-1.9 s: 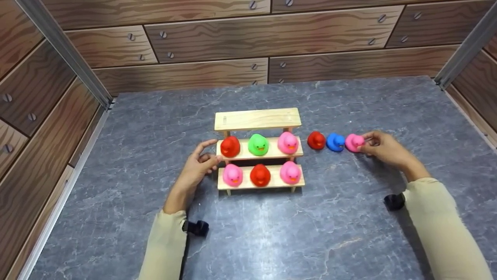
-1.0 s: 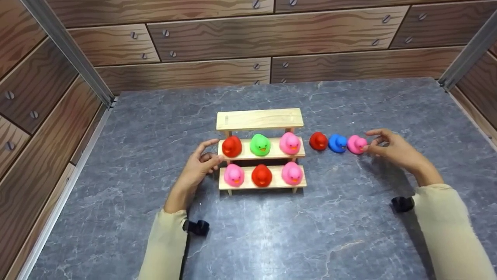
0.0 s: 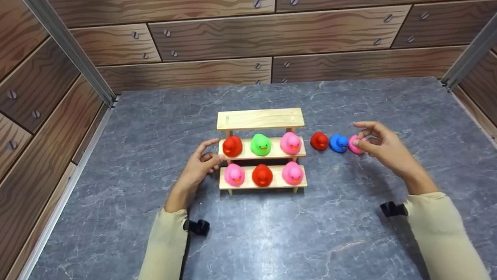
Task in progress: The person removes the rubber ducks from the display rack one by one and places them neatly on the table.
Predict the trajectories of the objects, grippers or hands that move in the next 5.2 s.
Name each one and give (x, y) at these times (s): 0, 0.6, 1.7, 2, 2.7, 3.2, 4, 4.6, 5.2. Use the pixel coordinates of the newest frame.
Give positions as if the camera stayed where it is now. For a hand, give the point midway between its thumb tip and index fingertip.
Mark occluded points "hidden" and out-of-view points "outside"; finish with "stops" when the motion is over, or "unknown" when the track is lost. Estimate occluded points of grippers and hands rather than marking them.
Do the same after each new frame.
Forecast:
pink rubber duck: (290, 144) (290, 144) (290, 144) (291, 143) (298, 143) (310, 143) (321, 152) (323, 157) (324, 160)
right hand: (355, 138) (328, 144) (299, 148) (298, 148) (305, 150) (318, 151) (330, 159) (332, 164) (333, 167)

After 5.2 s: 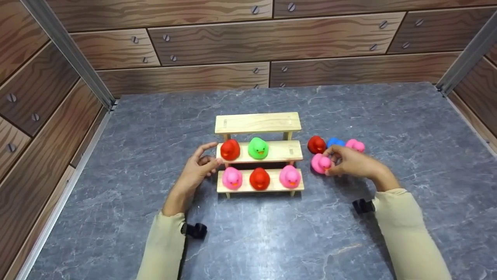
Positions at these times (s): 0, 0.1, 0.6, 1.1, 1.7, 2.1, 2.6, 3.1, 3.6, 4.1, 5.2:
right hand: (330, 170) (330, 170) (329, 171) (328, 168) (331, 166) (331, 165) (330, 158) (323, 154) (316, 154) (307, 158) (295, 157)

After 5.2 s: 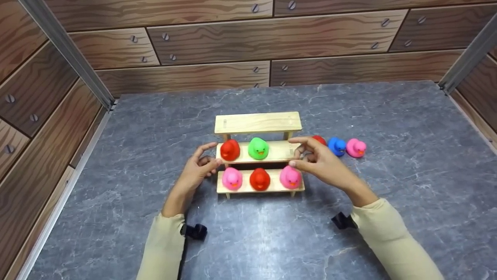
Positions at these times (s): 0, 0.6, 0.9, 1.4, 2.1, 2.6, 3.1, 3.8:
green rubber duck: (258, 149) (258, 149) (258, 149) (258, 149) (258, 149) (258, 148) (262, 148) (277, 149)
right hand: (296, 157) (282, 151) (278, 152) (268, 151) (264, 152) (265, 153) (268, 153) (285, 155)

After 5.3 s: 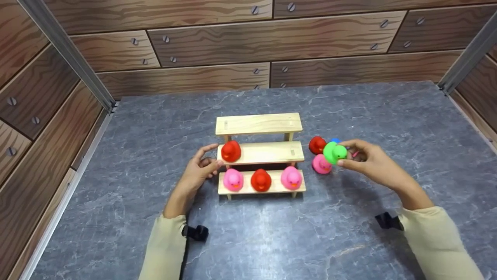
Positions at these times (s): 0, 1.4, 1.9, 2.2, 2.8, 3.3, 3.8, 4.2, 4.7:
green rubber duck: (335, 153) (345, 165) stops
right hand: (341, 158) (352, 170) (354, 171) (353, 171) (350, 169) (352, 170) (352, 168) (354, 163) (345, 163)

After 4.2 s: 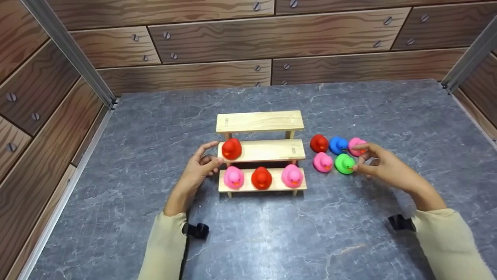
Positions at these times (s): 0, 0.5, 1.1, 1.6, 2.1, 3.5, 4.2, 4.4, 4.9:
right hand: (356, 161) (346, 162) (319, 155) (295, 154) (270, 154) (240, 149) (240, 149) (240, 149) (236, 152)

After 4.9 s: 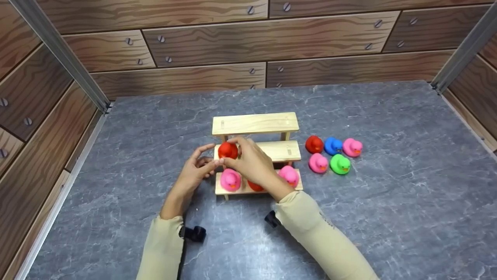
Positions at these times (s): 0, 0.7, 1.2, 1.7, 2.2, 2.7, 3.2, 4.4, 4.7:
red rubber duck: (228, 152) (230, 152) (244, 149) (270, 147) (300, 148) (330, 152) (346, 153) (358, 162) (363, 161)
right hand: (232, 155) (236, 155) (250, 154) (278, 153) (307, 154) (337, 157) (352, 159) (364, 167) (370, 166)

